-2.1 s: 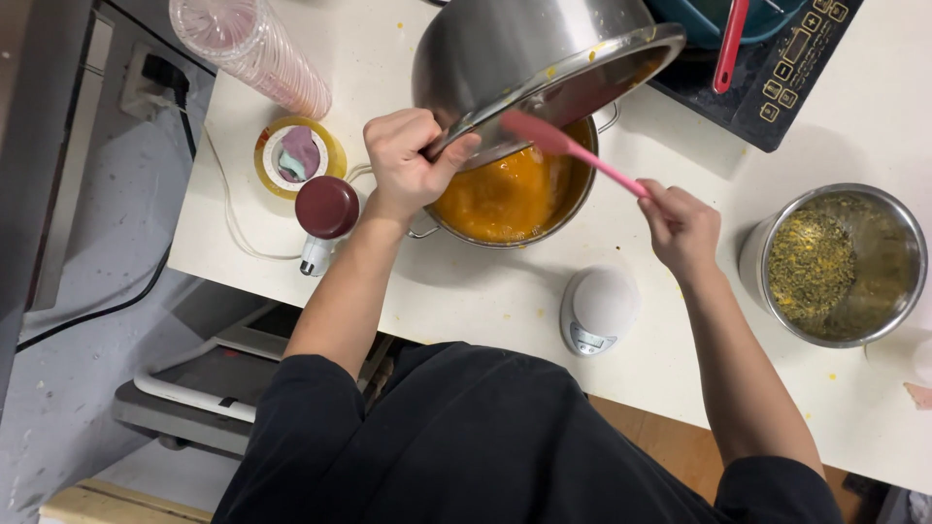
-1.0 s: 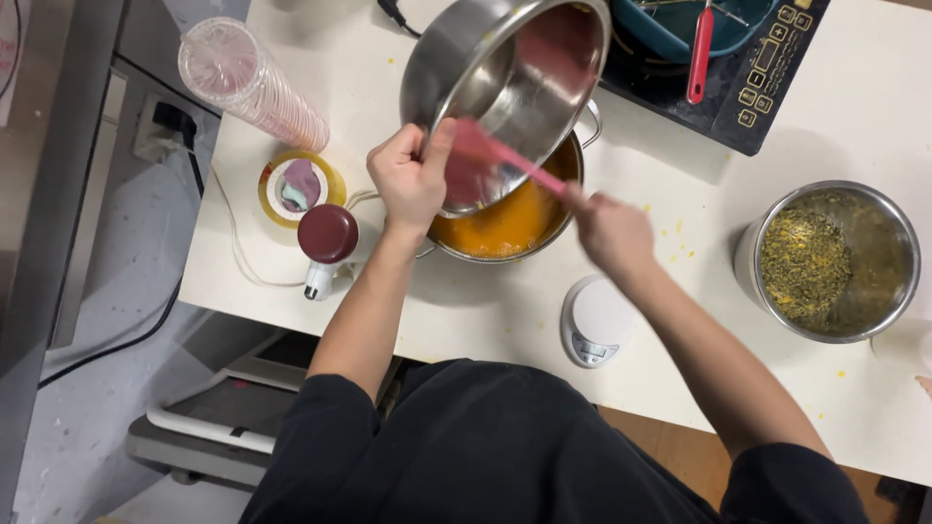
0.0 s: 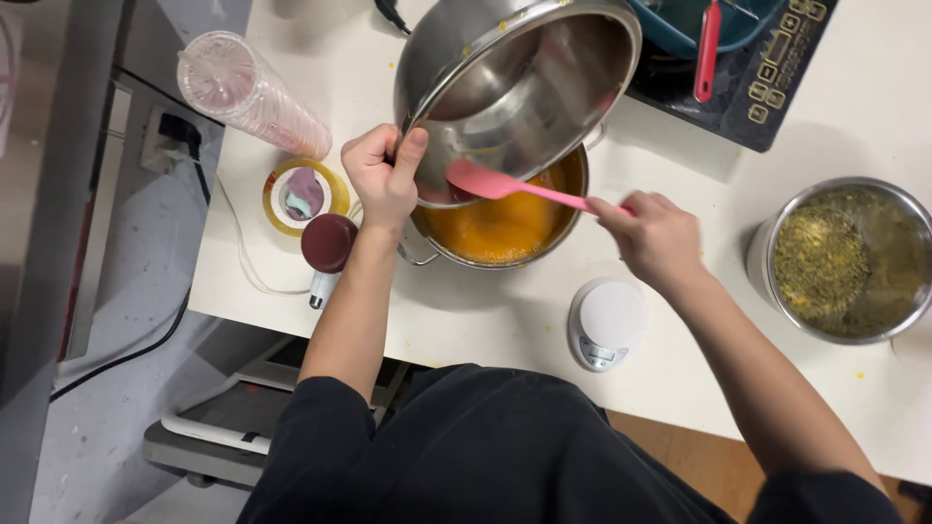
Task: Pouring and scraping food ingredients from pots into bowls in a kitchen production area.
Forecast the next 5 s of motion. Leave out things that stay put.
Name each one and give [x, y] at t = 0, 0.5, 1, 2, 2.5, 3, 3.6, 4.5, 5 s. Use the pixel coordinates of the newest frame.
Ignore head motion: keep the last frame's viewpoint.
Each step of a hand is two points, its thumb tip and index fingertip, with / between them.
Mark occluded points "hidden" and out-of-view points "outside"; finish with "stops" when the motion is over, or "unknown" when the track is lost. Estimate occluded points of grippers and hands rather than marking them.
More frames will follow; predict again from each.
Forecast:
large stainless steel mixing bowl: [515, 90] [519, 87] [543, 90] [532, 79] [545, 80] [553, 66] [525, 82] [467, 83] [477, 78]
pink silicone spatula: [532, 189] [550, 164] [610, 138] [572, 221] [532, 153] [539, 205] [579, 162] [586, 180] [521, 237]
left hand: [420, 130]/[392, 166] [440, 138]/[401, 170] [467, 164]/[417, 184] [450, 147]/[406, 172] [440, 126]/[414, 163] [427, 109]/[411, 149] [468, 130]/[424, 167] [336, 54]/[366, 95] [358, 71]/[375, 125]
right hand: [608, 217]/[591, 202] [622, 200]/[603, 182] [648, 195]/[646, 176] [626, 247]/[616, 234] [584, 202]/[582, 184] [595, 239]/[585, 222] [621, 228]/[620, 209] [618, 243]/[620, 224] [578, 275]/[575, 256]

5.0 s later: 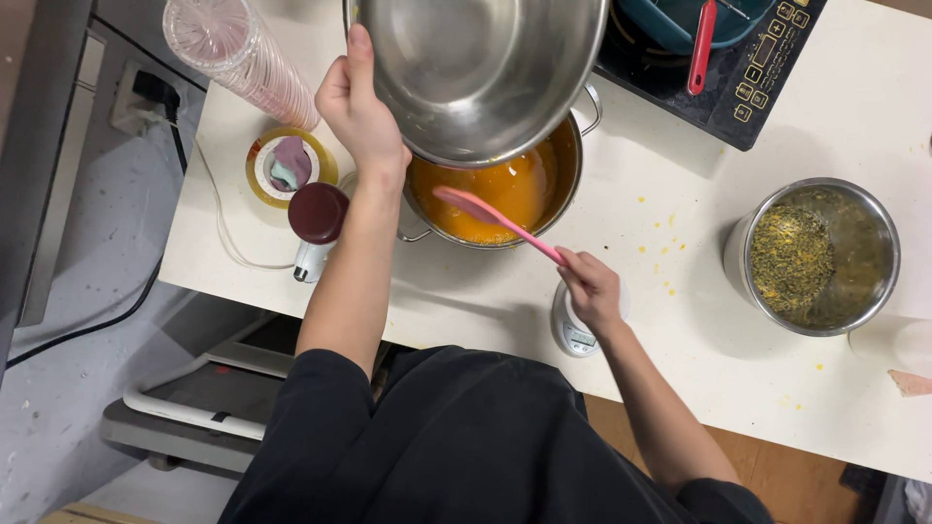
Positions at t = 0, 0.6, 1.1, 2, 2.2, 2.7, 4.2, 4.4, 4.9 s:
large stainless steel mixing bowl: [475, 55] [497, 50] [511, 61] [495, 115] [508, 105] [484, 114] [493, 120] [504, 126] [525, 105]
pink silicone spatula: [510, 226] [579, 189] [551, 199] [529, 142] [532, 76] [507, 161] [512, 213] [514, 204] [581, 146]
left hand: [351, 38]/[365, 98] [426, 108]/[397, 144] [427, 116]/[401, 155] [371, 140]/[401, 170] [382, 128]/[403, 166] [368, 148]/[387, 179] [411, 179]/[402, 215] [418, 181]/[404, 215] [452, 174]/[416, 202]
right hand: [565, 266]/[563, 247] [619, 257]/[620, 237] [594, 259]/[593, 241] [601, 183]/[598, 162] [593, 131]/[590, 113] [591, 160]/[558, 150] [564, 270]/[556, 248] [573, 266]/[566, 242] [630, 209]/[628, 191]

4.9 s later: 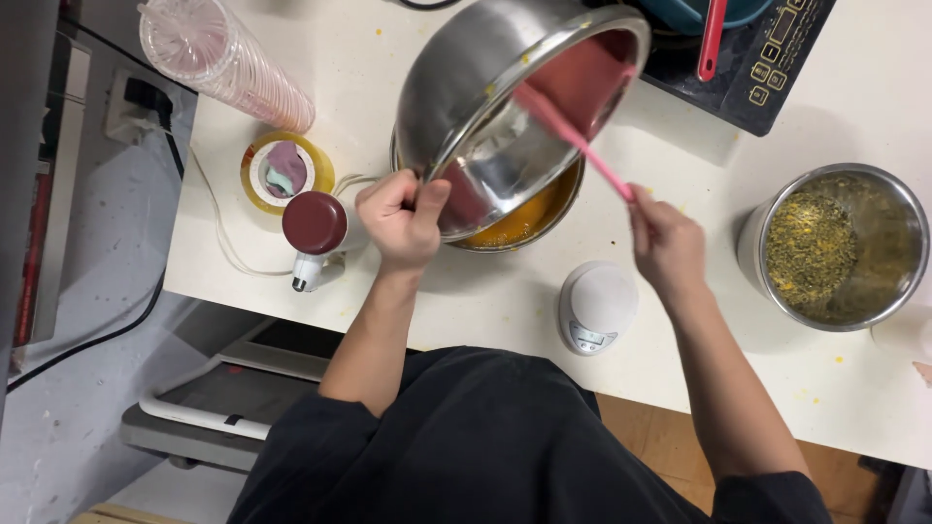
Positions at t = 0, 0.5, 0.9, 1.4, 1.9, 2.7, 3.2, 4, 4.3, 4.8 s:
large stainless steel mixing bowl: [517, 111] [553, 68] [517, 64] [450, 65] [450, 68] [412, 72] [381, 81] [426, 85] [407, 79] [393, 58]
pink silicone spatula: [580, 143] [541, 187] [563, 208] [572, 172] [573, 182] [517, 231] [550, 218] [559, 211] [556, 217] [525, 216]
left hand: [444, 186]/[410, 213] [437, 138]/[402, 157] [436, 117]/[401, 152] [376, 92]/[381, 144] [364, 84]/[376, 140] [393, 106]/[388, 154] [356, 116]/[352, 167] [339, 128]/[363, 177] [325, 121]/[353, 169] [306, 112]/[339, 159]
right hand: [632, 207]/[629, 188] [610, 225]/[598, 211] [620, 244]/[614, 229] [612, 239]/[606, 222] [604, 256]/[602, 236] [570, 295]/[560, 279] [596, 281]/[595, 263] [619, 283]/[612, 263] [604, 280]/[589, 266] [578, 266]/[572, 252]

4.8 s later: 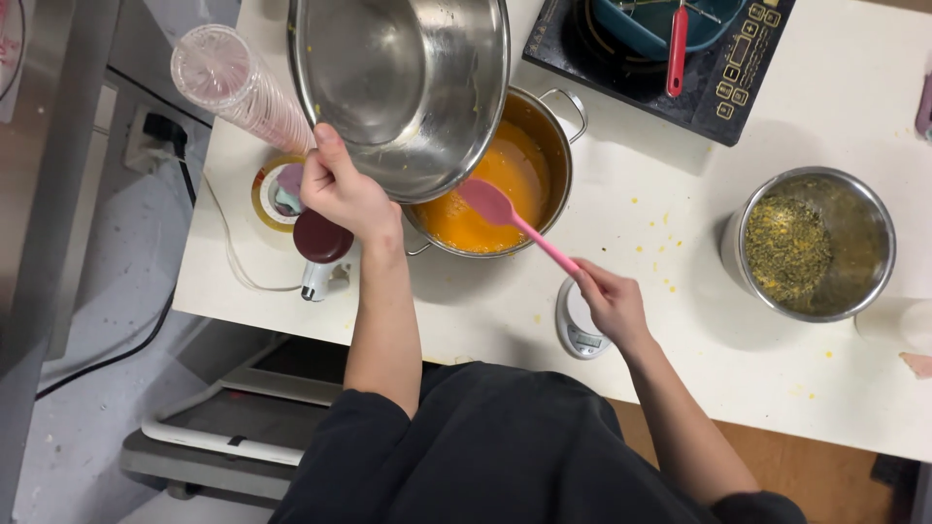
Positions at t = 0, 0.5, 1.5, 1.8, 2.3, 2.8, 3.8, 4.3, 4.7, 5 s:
large stainless steel mixing bowl: [399, 82] [394, 82] [479, 123] [481, 102] [466, 75] [505, 65] [459, 76] [440, 113] [637, 294] [731, 389]
pink silicone spatula: [524, 227] [583, 200] [557, 34] [474, 177] [524, 150] [562, 107] [546, 219] [596, 210] [731, 354] [857, 462]
left hand: [318, 133]/[348, 177] [288, 140]/[326, 136] [429, 148]/[423, 195] [422, 102]/[418, 152] [380, 112]/[379, 157] [404, 108]/[388, 152] [420, 126]/[386, 169] [375, 166]/[386, 209] [498, 298]/[539, 298] [609, 341]/[641, 352]
right hand: [578, 273]/[571, 261] [629, 268]/[619, 257] [636, 18]/[639, 16] [543, 192]/[533, 167] [591, 196]/[579, 169] [619, 167]/[617, 149] [599, 255]/[596, 239] [648, 271]/[643, 255] [772, 392]/[762, 370] [850, 487]/[832, 458]

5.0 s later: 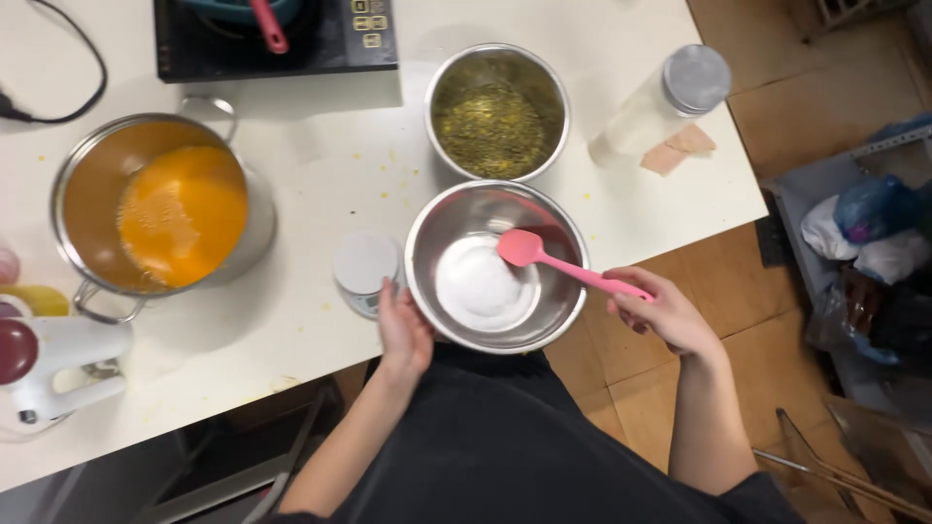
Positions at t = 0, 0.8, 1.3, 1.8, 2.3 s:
large stainless steel mixing bowl: [495, 266] [621, 223] [623, 216] [661, 103] [668, 88]
pink silicone spatula: [568, 269] [628, 232] [639, 225] [667, 119] [673, 111]
tall clear jar with grey lid: [663, 105] [663, 105] [674, 90] outside outside
left hand: [384, 281]/[428, 277] [554, 243]/[528, 232] [694, 103]/[724, 10] [661, 4]/outside [426, 253]/[409, 241]
right hand: [616, 295]/[605, 280] [671, 252]/[665, 251] [671, 253]/[669, 254] [699, 156]/[696, 157] [662, 185]/[659, 189]

